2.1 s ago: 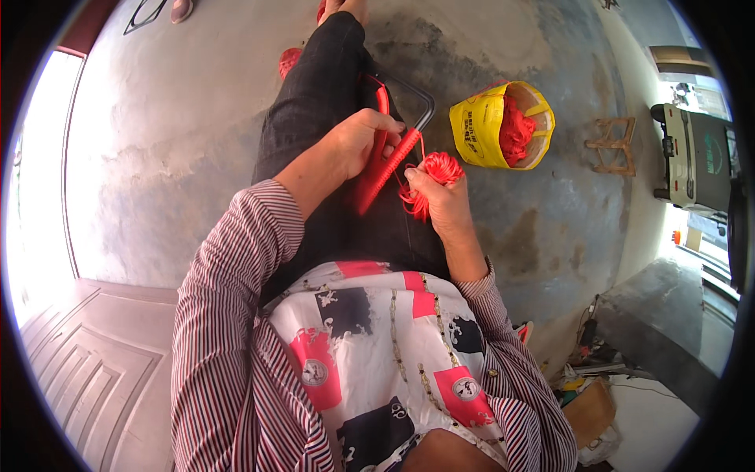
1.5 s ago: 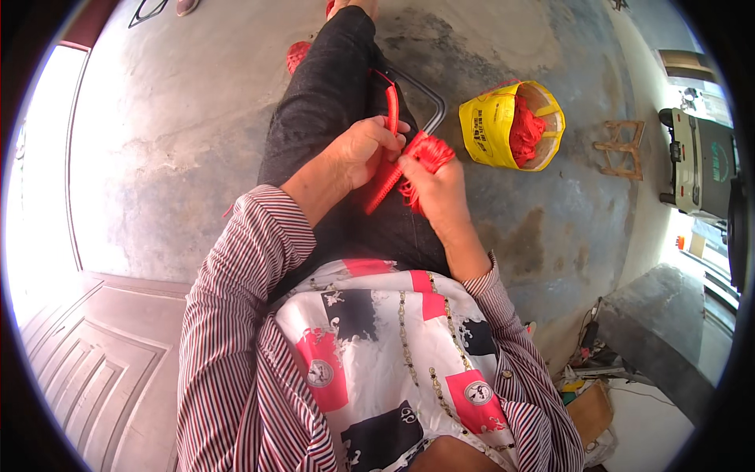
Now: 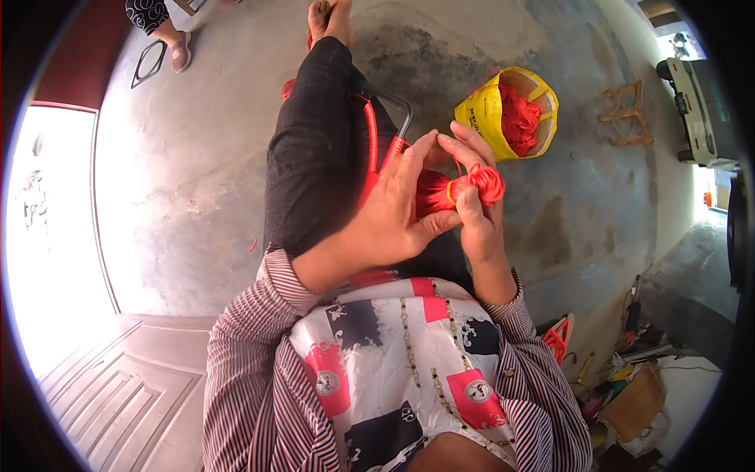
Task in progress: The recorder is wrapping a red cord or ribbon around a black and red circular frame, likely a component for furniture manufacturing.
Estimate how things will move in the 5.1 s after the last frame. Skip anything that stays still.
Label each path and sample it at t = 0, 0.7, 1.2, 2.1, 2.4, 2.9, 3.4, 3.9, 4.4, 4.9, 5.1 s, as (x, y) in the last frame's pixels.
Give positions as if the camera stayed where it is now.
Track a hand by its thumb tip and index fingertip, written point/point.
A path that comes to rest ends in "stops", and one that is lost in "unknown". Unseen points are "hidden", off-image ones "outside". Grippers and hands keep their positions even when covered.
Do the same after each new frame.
bundle of red cord: (458, 190) (350, 76) (453, 110) (452, 164) (401, 131) (498, 149) (495, 223) (482, 188) (356, 115) (440, 127) (468, 218)
left hand: (457, 211)/(440, 146) (354, 104)/(374, 93) (390, 144)/(391, 119) (374, 92)/(383, 102) (358, 101)/(360, 112) (388, 112)/(389, 123) (388, 133)/(390, 132) (429, 191)/(420, 169) (347, 102)/(363, 89) (377, 148)/(378, 120) (398, 166)/(396, 146)
right hand: (466, 184)/(446, 143) (414, 131)/(414, 112) (450, 120)/(452, 109) (456, 161)/(468, 142) (402, 132)/(406, 105) (532, 139)/(516, 124) (511, 199)/(500, 189) (513, 171)/(485, 163) (455, 123)/(430, 114) (448, 138)/(453, 118) (520, 240)/(510, 205)

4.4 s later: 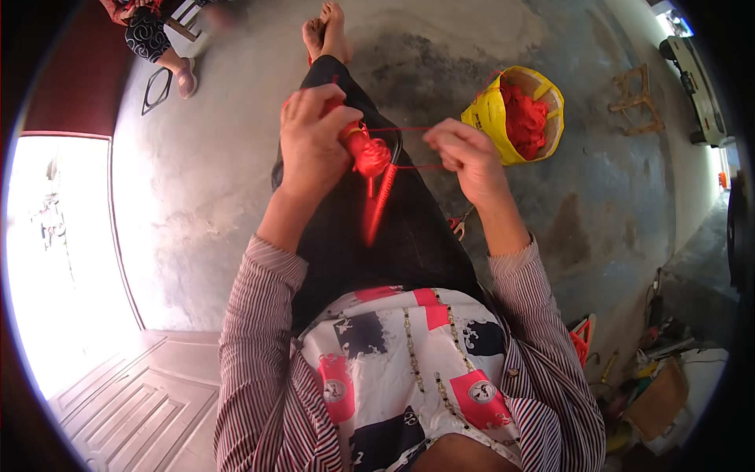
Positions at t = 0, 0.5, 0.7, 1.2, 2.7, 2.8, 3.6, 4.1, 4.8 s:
bundle of red cord: (354, 137) (438, 140) (466, 233) (535, 378) (491, 258) (494, 258) (343, 128) (450, 127) (560, 356)
left hand: (344, 125)/(357, 111) (380, 166)/(378, 138) (402, 182)/(399, 162) (409, 176)/(402, 154) (393, 147)/(395, 151) (393, 146)/(395, 151) (354, 136)/(371, 125) (397, 176)/(388, 152) (408, 162)/(397, 144)
right hand: (452, 135)/(428, 128) (448, 150)/(451, 129) (520, 253)/(509, 217) (586, 382)/(548, 359) (530, 228)/(508, 219) (526, 231)/(508, 221) (428, 149)/(419, 134) (460, 147)/(458, 122) (598, 362)/(596, 312)

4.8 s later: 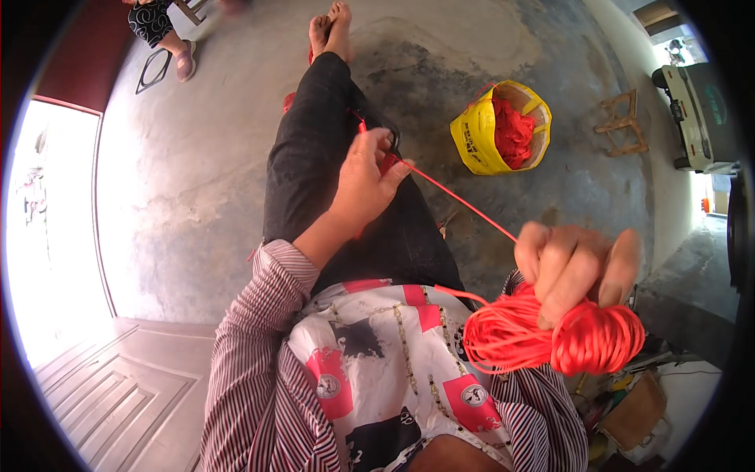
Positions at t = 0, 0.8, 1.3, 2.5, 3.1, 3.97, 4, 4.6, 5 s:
bundle of red cord: (554, 335) (420, 139) (564, 271) (424, 188) (370, 128) (420, 137) (430, 139) (424, 180) (414, 225)
left hand: (399, 158)/(389, 141) (376, 116)/(379, 127) (378, 121)/(383, 139) (358, 153)/(359, 129) (369, 132)/(384, 104) (365, 152)/(370, 133) (363, 153)/(368, 134) (392, 170)/(393, 156) (392, 172)/(392, 157)
right hand: (592, 338)/(587, 293) (447, 140)/(448, 125) (598, 247)/(574, 248) (447, 179)/(421, 167) (444, 154)/(423, 152) (422, 151)/(425, 126) (445, 146)/(446, 121) (423, 167)/(413, 156) (404, 217)/(399, 219)

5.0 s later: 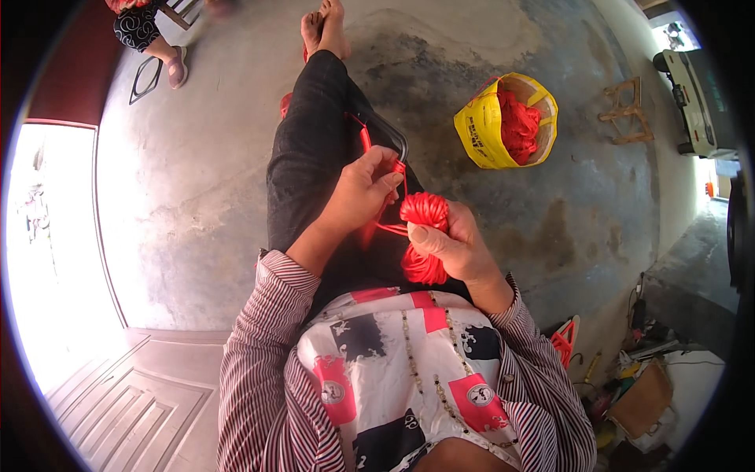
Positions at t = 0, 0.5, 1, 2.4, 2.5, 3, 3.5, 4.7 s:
bundle of red cord: (425, 236) (435, 154) (400, 144) (342, 140) (387, 147) (432, 372) (504, 408) (521, 244)
left hand: (400, 177)/(398, 161) (360, 122)/(370, 137) (379, 112)/(381, 132) (357, 146)/(367, 124) (370, 153)/(374, 127) (398, 172)/(394, 153) (395, 153)/(393, 139) (387, 142)/(386, 148)
right hand: (414, 230)/(409, 230) (439, 172)/(433, 151) (418, 161)/(424, 131) (399, 158)/(399, 129) (399, 159)/(402, 131) (472, 370)/(451, 326) (530, 392)/(495, 367) (554, 214)/(529, 204)

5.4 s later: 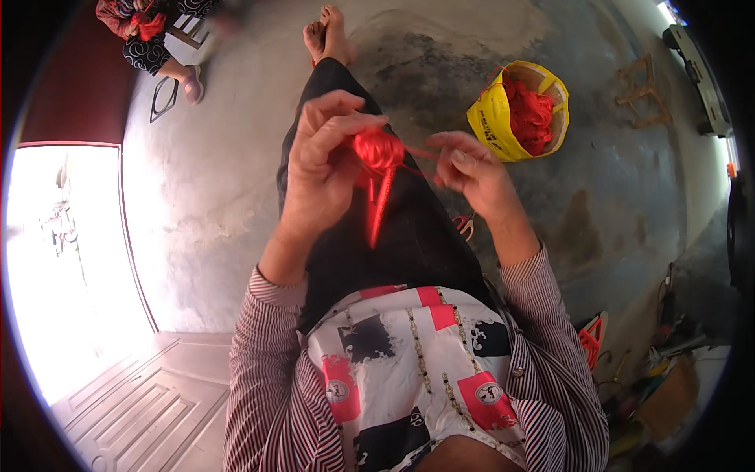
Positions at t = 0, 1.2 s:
bundle of red cord: (368, 151) (522, 385)
left hand: (366, 153)/(379, 120) (407, 166)/(399, 157)
right hand: (444, 158)/(421, 152) (553, 415)/(540, 385)

